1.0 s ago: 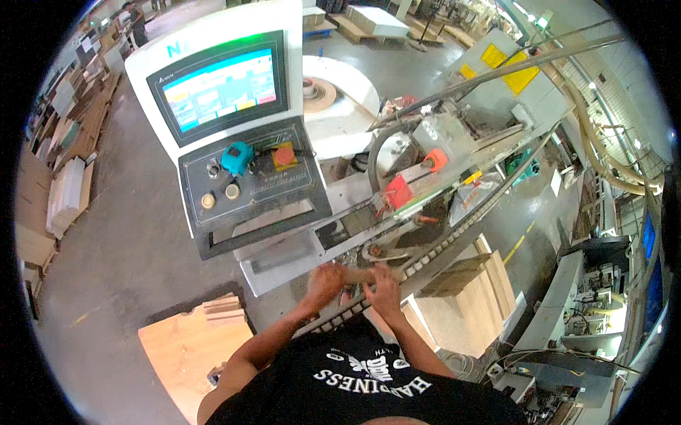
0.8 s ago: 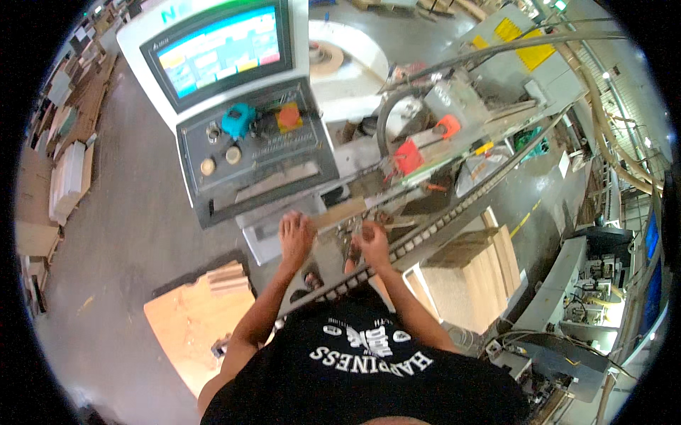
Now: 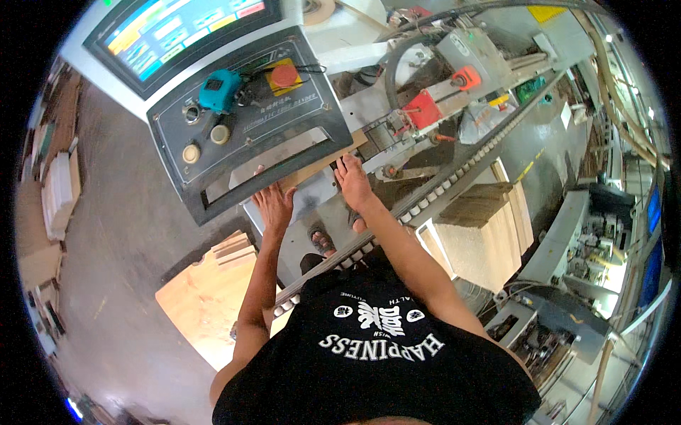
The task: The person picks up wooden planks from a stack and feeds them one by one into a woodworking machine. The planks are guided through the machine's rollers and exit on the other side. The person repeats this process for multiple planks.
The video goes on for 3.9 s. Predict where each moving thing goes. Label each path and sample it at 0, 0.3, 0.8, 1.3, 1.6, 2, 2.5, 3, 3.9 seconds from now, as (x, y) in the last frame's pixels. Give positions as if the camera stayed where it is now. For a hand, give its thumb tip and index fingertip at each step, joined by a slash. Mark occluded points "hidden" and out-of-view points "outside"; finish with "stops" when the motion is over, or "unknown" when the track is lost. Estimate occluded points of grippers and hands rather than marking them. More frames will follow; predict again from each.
narrow wooden plank: (314, 167) (336, 150) (359, 138) hidden hidden hidden hidden hidden hidden
narrow wooden plank: hidden hidden hidden hidden (423, 242) (424, 261) (414, 205) (340, 153) (350, 143)
left hand: (293, 191)/(271, 172) (313, 178)/(293, 153) (349, 155)/(335, 131) (336, 157)/(322, 139) (324, 218)/(313, 199) (377, 214)/(374, 193) (392, 214)/(390, 190) (321, 176)/(307, 159) (322, 171)/(306, 150)
right hand: (349, 158)/(345, 153) (370, 146)/(362, 140) (393, 147)/(384, 143) (413, 253)/(424, 245) (422, 261)/(434, 250) (423, 255)/(428, 241) (409, 212)/(408, 193) (337, 173)/(336, 162) (366, 151)/(357, 142)

